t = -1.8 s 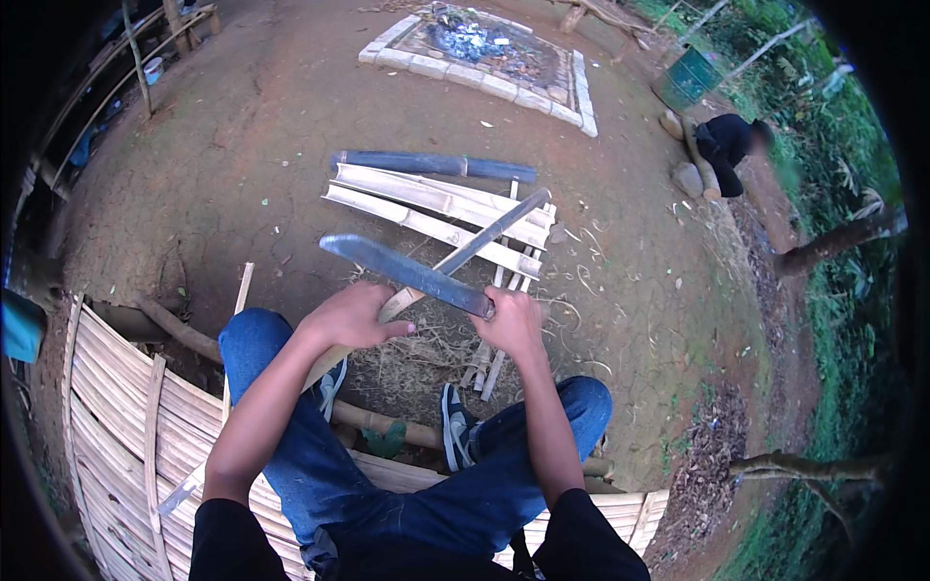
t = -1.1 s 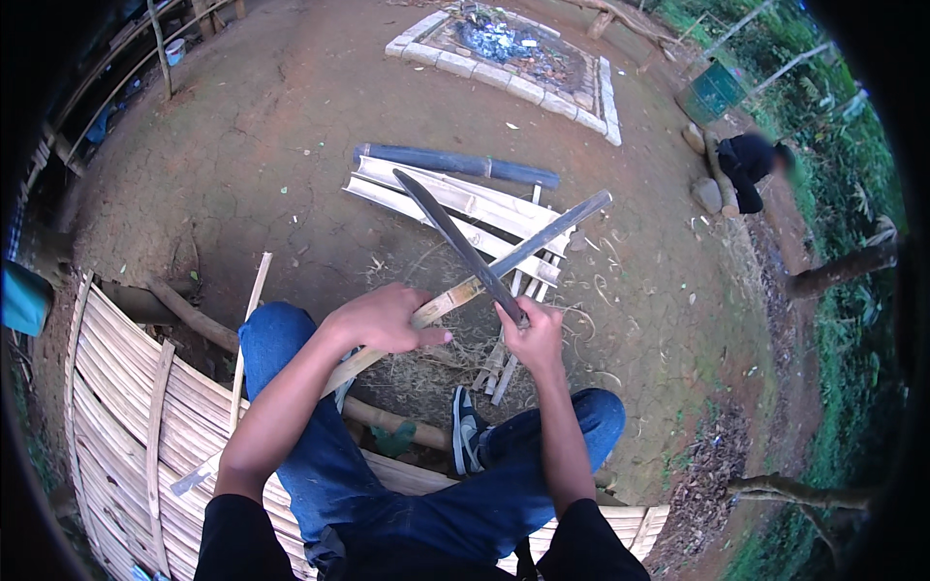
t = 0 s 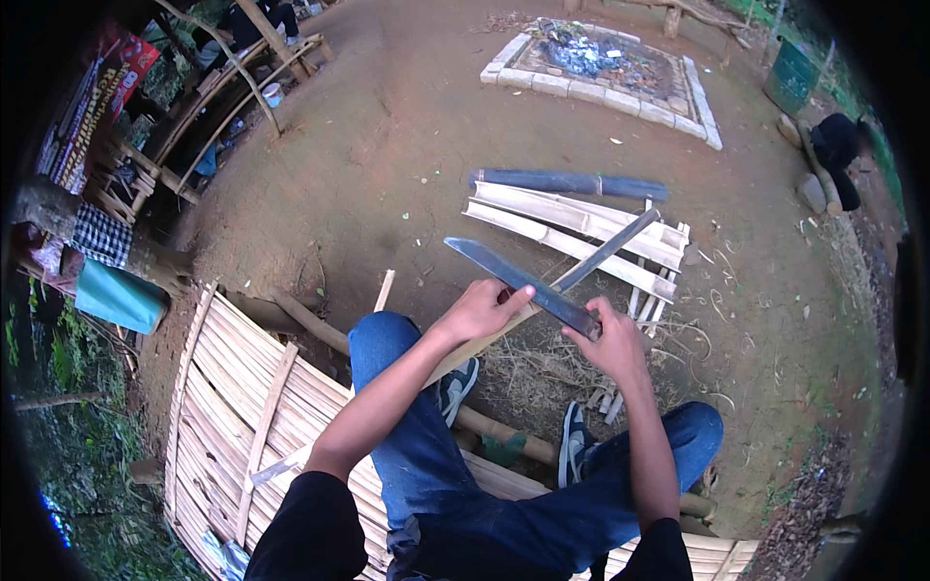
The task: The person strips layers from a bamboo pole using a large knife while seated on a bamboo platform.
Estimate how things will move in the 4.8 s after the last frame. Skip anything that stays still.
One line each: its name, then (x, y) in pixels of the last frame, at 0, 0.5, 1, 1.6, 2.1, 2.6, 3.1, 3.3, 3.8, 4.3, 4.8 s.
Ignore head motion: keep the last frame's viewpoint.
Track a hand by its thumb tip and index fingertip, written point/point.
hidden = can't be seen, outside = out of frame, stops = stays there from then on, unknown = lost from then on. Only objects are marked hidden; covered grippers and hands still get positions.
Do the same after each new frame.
large machete knife: (532, 288) (525, 271) (526, 276) (519, 283) (496, 289) (499, 285) (501, 274) (499, 271) (505, 270) (495, 285) (485, 297)
left hand: (527, 295)/(512, 301) (501, 254)/(508, 272) (493, 255)/(501, 269) (523, 325)/(515, 341) (522, 325)/(514, 338) (527, 329)/(515, 342) (530, 326)/(521, 341) (529, 322)/(527, 331) (531, 319)/(530, 329) (527, 324)/(524, 333) (524, 325)/(520, 334)
right hand: (566, 333)/(591, 312) (578, 324)/(598, 303) (572, 319)/(596, 315) (557, 326)/(577, 335) (540, 334)/(565, 334) (541, 340)/(560, 351) (548, 335)/(567, 342) (546, 333)/(565, 340) (546, 333)/(568, 342) (541, 341)/(570, 349) (538, 342)/(568, 346)

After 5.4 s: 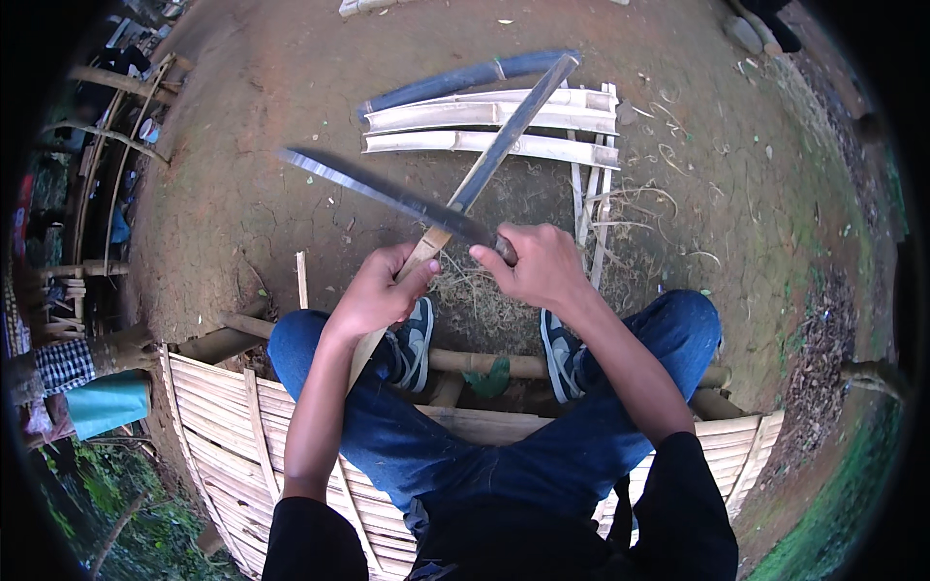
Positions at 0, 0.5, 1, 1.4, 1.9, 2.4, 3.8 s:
large machete knife: (407, 203) (397, 211) (424, 179) (418, 176) (420, 178) (458, 156) (421, 213)
left hand: (436, 266)/(430, 282) (434, 266)/(433, 279) (436, 267)/(427, 285) (436, 266)/(429, 281) (437, 267)/(427, 284) (449, 268)/(436, 284) (455, 274)/(447, 281)
right hand: (471, 255)/(508, 258) (460, 271)/(499, 271) (476, 244)/(510, 259) (466, 245)/(501, 254) (473, 245)/(509, 255) (496, 215)/(529, 237) (470, 258)/(504, 265)

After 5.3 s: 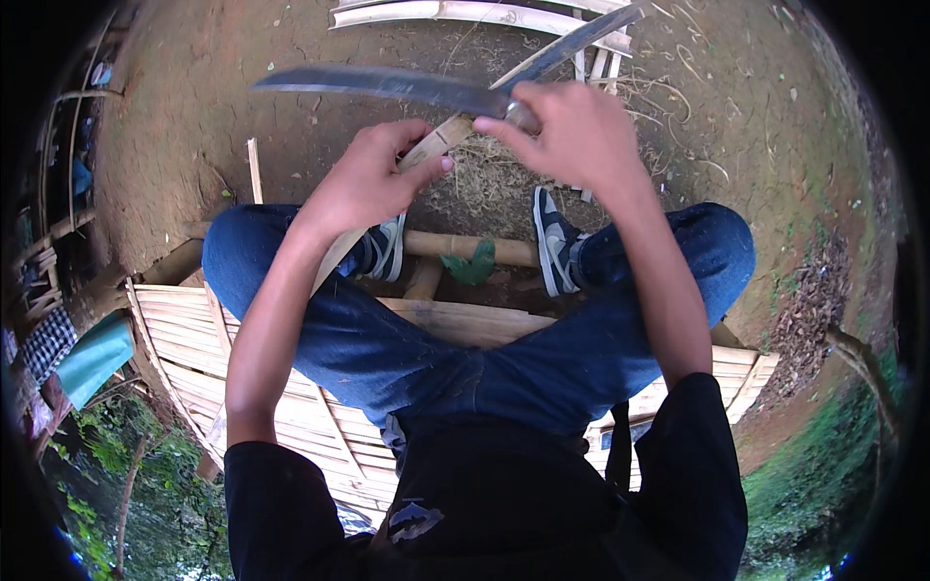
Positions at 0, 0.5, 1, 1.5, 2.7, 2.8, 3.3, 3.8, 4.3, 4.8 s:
large machete knife: (414, 89) (526, 11) (367, 64) (386, 28) (357, 69) (352, 85) (337, 117) (339, 109) (387, 36) (357, 59)
long thin bamboo strip with dark end: (424, 151) (415, 145) (384, 113) (384, 107) (382, 119) (379, 122) (372, 130) (379, 127) (380, 117) (368, 124)
left hand: (450, 163)/(437, 156) (440, 151)/(432, 154) (419, 118)/(420, 124) (411, 116)/(408, 127) (396, 135)/(394, 129) (398, 136)/(395, 128) (393, 134)/(393, 133) (397, 135)/(397, 128) (391, 127)/(387, 132) (402, 153)/(390, 139)
right hand: (482, 127)/(524, 115) (521, 53)/(549, 96) (455, 118)/(501, 119) (452, 102)/(504, 123) (443, 117)/(497, 129) (438, 133)/(497, 143) (433, 146)/(494, 147) (439, 132)/(501, 135) (463, 88)/(512, 114) (449, 102)/(503, 120)

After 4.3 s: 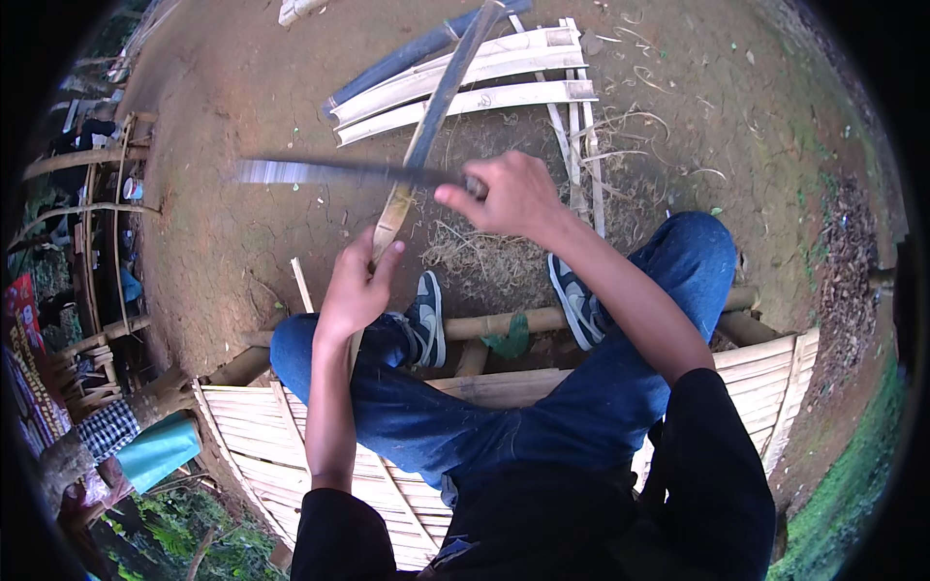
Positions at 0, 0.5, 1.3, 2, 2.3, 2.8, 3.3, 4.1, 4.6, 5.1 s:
large machete knife: (371, 173) (355, 195) (356, 238) (362, 161) (362, 202) (363, 224) (362, 236) (353, 239) (358, 207) (366, 190)
long thin bamboo strip with dark end: (385, 235) (377, 243) (371, 254) (381, 246) (384, 244) (391, 247) (385, 247) (379, 247) (378, 242) (377, 239)
left hand: (394, 242)/(394, 245) (407, 260)/(397, 251) (412, 266)/(396, 244) (419, 267)/(394, 258) (428, 265)/(408, 253) (433, 263)/(413, 247) (427, 261)/(409, 240) (425, 262)/(410, 237) (427, 261)/(408, 243) (418, 263)/(391, 251)
right hand: (434, 201)/(484, 206) (429, 214)/(478, 213) (427, 237)/(470, 223) (444, 202)/(486, 206) (440, 213)/(484, 200) (443, 220)/(491, 206) (442, 234)/(486, 219) (435, 243)/(477, 220) (443, 220)/(485, 206) (444, 210)/(485, 203)

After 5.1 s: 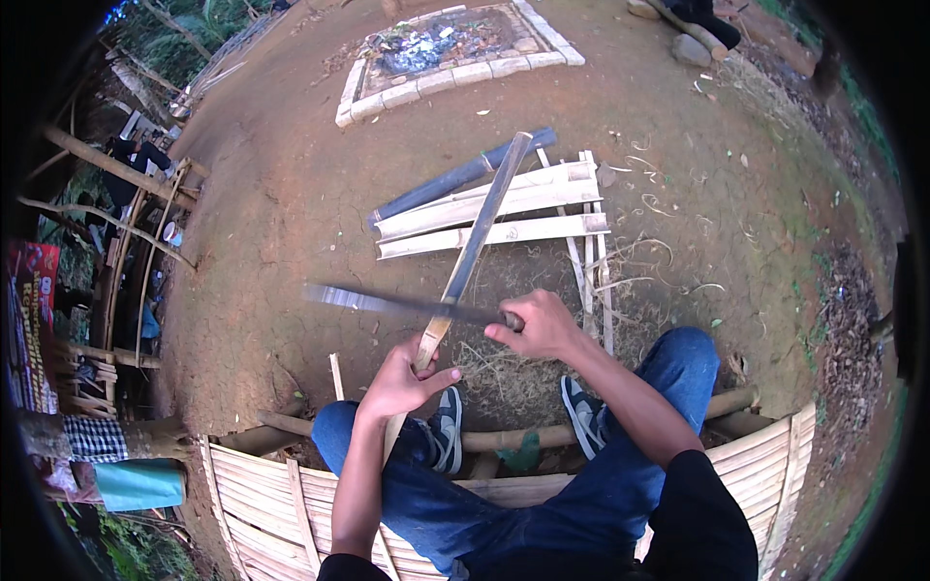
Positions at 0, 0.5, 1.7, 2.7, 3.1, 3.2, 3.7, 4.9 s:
large machete knife: (421, 308) (398, 355) (478, 224) (488, 262) (486, 279) (479, 276) (492, 274) (505, 276)
long thin bamboo strip with dark end: (427, 349) (425, 350) (422, 355) (450, 334) (434, 360) (431, 358) (434, 366) (455, 367)
left hand: (459, 372)/(437, 360) (462, 374)/(448, 353) (455, 382)/(434, 366) (464, 379)/(448, 358) (541, 500)/(548, 447) outside outside (435, 307)/(437, 315)
right hand: (483, 332)/(514, 329) (468, 361)/(504, 346) (511, 275)/(532, 298) (462, 314)/(473, 322) (453, 315)/(461, 332) (445, 313)/(456, 332) (447, 304)/(461, 323) (458, 309)/(471, 325)

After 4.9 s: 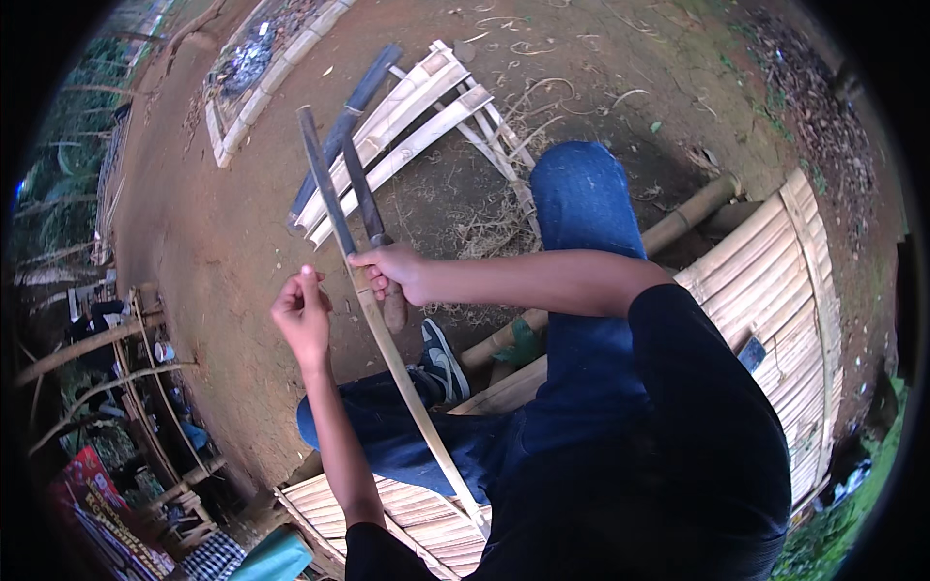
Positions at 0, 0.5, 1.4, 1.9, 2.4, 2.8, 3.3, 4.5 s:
large machete knife: (368, 208) (359, 222) (329, 175) (312, 201) (361, 349) (401, 350) (407, 345) (389, 350)
long thin bamboo strip with dark end: (372, 312) (357, 312) (351, 309) (354, 324) (412, 380) (425, 367) (433, 372) (423, 374)
left hand: (312, 277)/(324, 281) (344, 278)/(356, 272) (342, 263)/(358, 272) (350, 303)/(368, 313) (403, 348)/(421, 356) (428, 347)/(438, 358) (425, 346)/(445, 360) (420, 342)/(422, 330)
right hand: (344, 262)/(363, 268) (335, 245)/(349, 251) (302, 209)/(326, 224) (333, 261)/(367, 250) (415, 366)/(448, 335) (451, 346)/(472, 311) (456, 341)/(477, 312) (441, 345)/(458, 318)

